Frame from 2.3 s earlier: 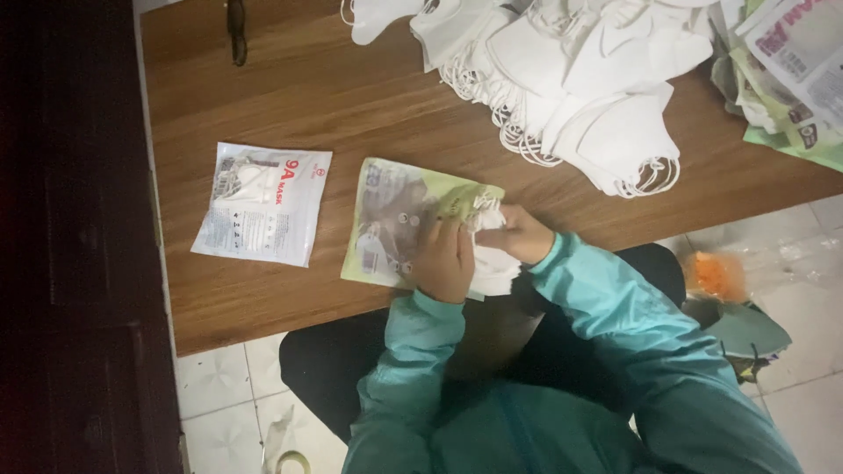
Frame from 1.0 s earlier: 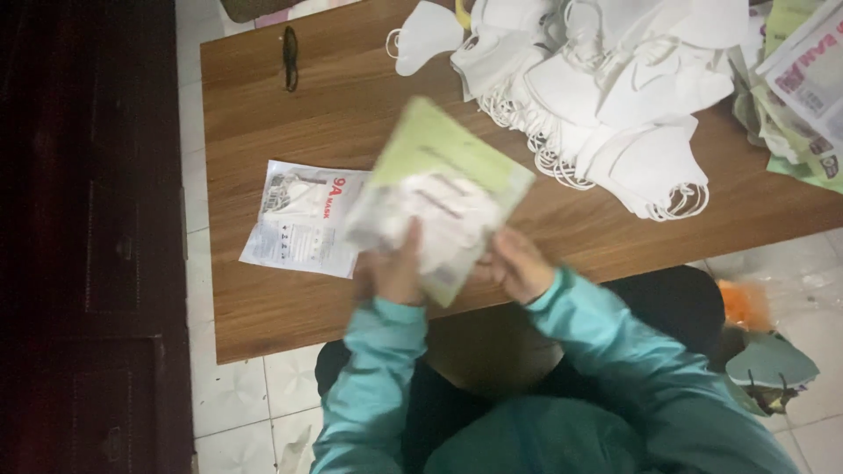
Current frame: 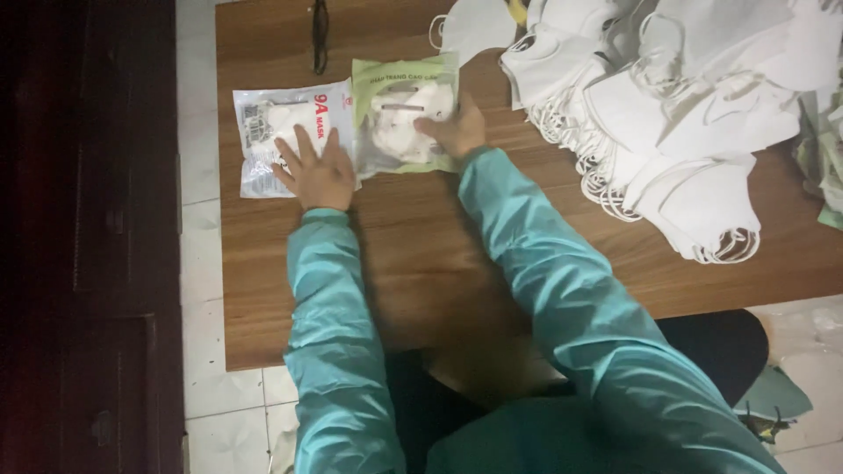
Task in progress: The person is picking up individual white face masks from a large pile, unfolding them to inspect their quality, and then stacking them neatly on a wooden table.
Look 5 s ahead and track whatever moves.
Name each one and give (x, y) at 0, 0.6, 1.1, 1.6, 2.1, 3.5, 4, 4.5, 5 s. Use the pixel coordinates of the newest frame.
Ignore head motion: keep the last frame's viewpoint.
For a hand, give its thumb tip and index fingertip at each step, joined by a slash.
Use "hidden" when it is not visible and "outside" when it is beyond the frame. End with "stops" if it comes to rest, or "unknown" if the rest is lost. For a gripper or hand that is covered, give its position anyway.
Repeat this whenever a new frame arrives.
stack of white masks: hidden hidden hidden (570, 258) (547, 250) (485, 240) (493, 249) (497, 242) (520, 269)
white face mask: hidden hidden hidden hidden hidden (541, 238) (557, 227) (549, 276) (528, 267)
small bunch of white masks: (540, 72) (534, 64) (565, 55) (570, 258) (548, 250) (545, 241) (561, 230) (581, 204) (581, 204)
left hand: (341, 153)/(333, 131) (435, 218)/(439, 208) (427, 216)/(433, 206) (461, 221)/(468, 213) (489, 233)/(496, 225) (444, 219)/(448, 213) (461, 227)/(466, 225) (479, 231)/(481, 229) (493, 240)/(496, 234)
right hand: (407, 121)/(443, 90) (508, 125)/(501, 68) (594, 24)/(590, 23) (570, 199)/(575, 187) (534, 232)/(537, 208) (534, 230)/(552, 201) (569, 204)/(569, 196) (549, 245)/(547, 236) (532, 241)/(532, 238)

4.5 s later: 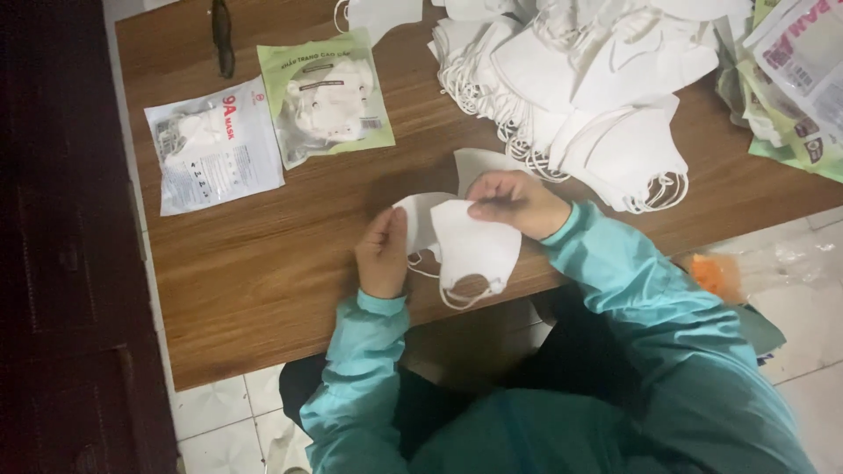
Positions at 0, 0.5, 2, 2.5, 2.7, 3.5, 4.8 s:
stack of white masks: (419, 220) (447, 243) (446, 228) (425, 222) (415, 220) (427, 229) (420, 221)
white face mask: (474, 246) (457, 241) hidden hidden hidden hidden hidden
small bunch of white masks: (483, 167) (483, 167) (448, 228) hidden hidden hidden hidden
thick bunch of white masks: (632, 158) (632, 158) (632, 158) (603, 149) (590, 146) (574, 175) (494, 175)
left hand: (401, 212)/(407, 209) (419, 219)/(424, 212) (410, 214)/(410, 208) (386, 206)/(391, 198) (375, 205)/(379, 196) (391, 210)/(397, 199) (388, 207)/(387, 195)
right hand: (470, 215)/(468, 207) (456, 213)/(455, 211) (522, 181)/(536, 154) (611, 166)/(618, 126) (593, 182)/(603, 134) (565, 188)/(590, 127) (485, 174)/(495, 140)

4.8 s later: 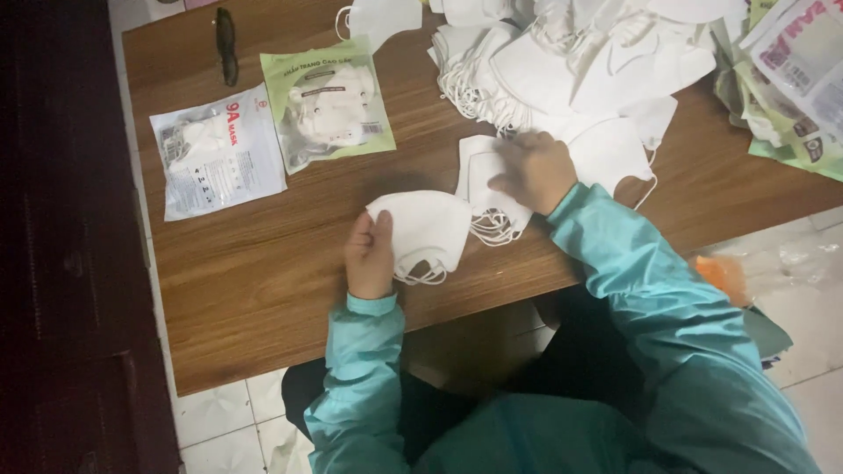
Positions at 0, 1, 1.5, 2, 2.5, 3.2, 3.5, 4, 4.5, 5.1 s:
stack of white masks: (421, 228) (429, 230) (404, 223) (411, 228) (427, 232) (426, 237) (456, 245) (424, 229) (424, 229) (416, 227)
thick bunch of white masks: (495, 182) (524, 203) (513, 192) (501, 197) (498, 196) (505, 173) (505, 173) (500, 199) stops
white face mask: hidden hidden hidden hidden (498, 196) (475, 234) (465, 242) (427, 229) (426, 229) (419, 227)
left hand: (389, 214)/(389, 203) (396, 215)/(398, 206) (368, 214)/(366, 205) (376, 214)/(377, 207) (394, 215)/(398, 207) (411, 218)/(420, 210) (426, 223)/(432, 215) (385, 216)/(392, 206) stops
right hand: (487, 181)/(496, 147) (533, 170)/(519, 148) (544, 159)/(550, 154) (506, 174)/(508, 160) (504, 179)/(508, 161) (475, 204)/(475, 199) (467, 212)/(468, 208) (494, 191)/(504, 156) (493, 194)/(499, 161) (505, 184)/(511, 176)

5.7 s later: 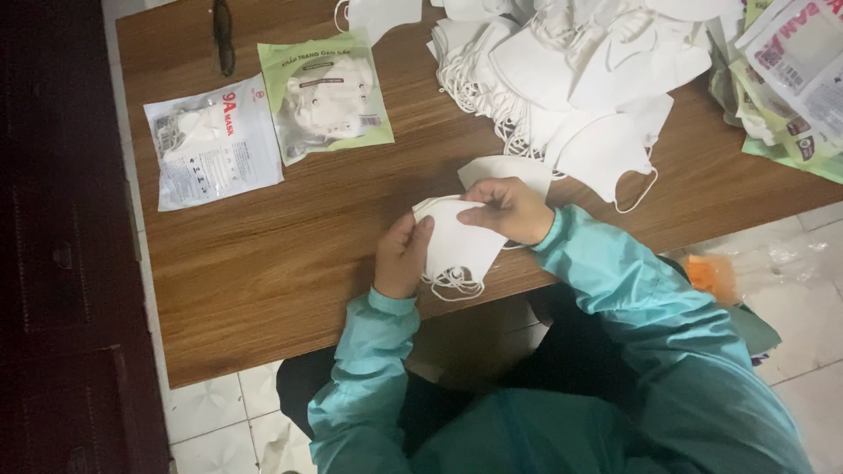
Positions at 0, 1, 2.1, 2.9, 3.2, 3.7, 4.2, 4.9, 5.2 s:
stack of white masks: (454, 237) (409, 214) (416, 221) (423, 223) (415, 220) (414, 219) (413, 217) (449, 231) (446, 227)
thick bunch of white masks: (501, 172) (491, 203) (488, 173) (493, 197) (490, 196) (495, 200) (512, 154) (525, 142) (514, 148)
white face mask: hidden (489, 203) (487, 219) (427, 227) (419, 225) (417, 220) (415, 219) hidden hidden
left hand: (432, 218)/(436, 210) (368, 199)/(370, 188) (390, 210)/(392, 200) (384, 213)/(382, 203) (375, 210)/(344, 187) (390, 220)/(382, 202) (391, 217)/(386, 204) (417, 214)/(422, 219) (413, 209)/(418, 220)
right hand: (458, 219)/(461, 212) (478, 199)/(486, 165) (483, 204)/(484, 195) (493, 185)/(503, 153) (496, 187)/(504, 155) (500, 176)/(495, 162) (538, 126)/(534, 122) (471, 193)/(468, 181) (525, 150)/(537, 108)

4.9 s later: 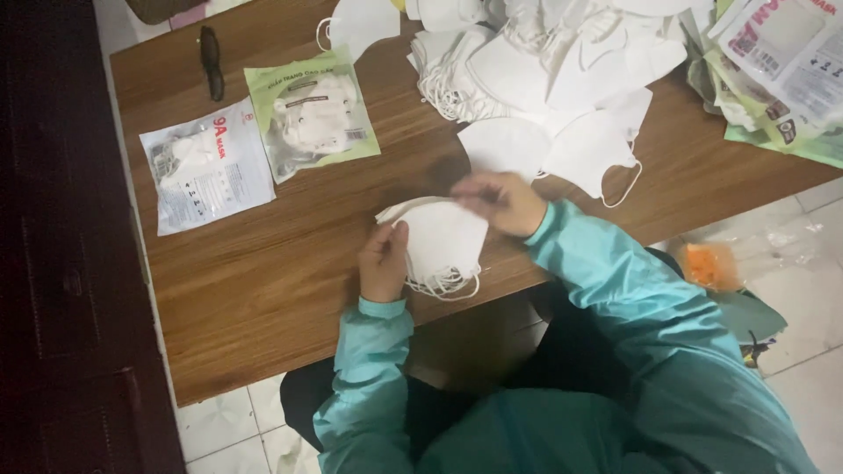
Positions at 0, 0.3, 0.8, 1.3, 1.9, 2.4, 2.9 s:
stack of white masks: (437, 238) (434, 234) (429, 234) (444, 238) (432, 235) (434, 235) (417, 220)
thick bunch of white masks: (504, 146) (498, 152) (486, 172) (448, 237) hidden hidden hidden
white face mask: (589, 150) (589, 150) (589, 150) (589, 150) (550, 175) (545, 178) (469, 213)
left hand: (405, 223)/(411, 228) (401, 219)/(407, 229) (397, 218)/(402, 222) (409, 221)/(416, 222) (399, 217)/(406, 217) (400, 217)/(405, 220) (385, 201)/(393, 196)
right hand: (456, 199)/(452, 188) (508, 153)/(517, 112) (502, 151)/(506, 147) (484, 213)/(474, 190) (549, 175)/(572, 161) (536, 179)/(559, 135) (483, 176)/(484, 167)

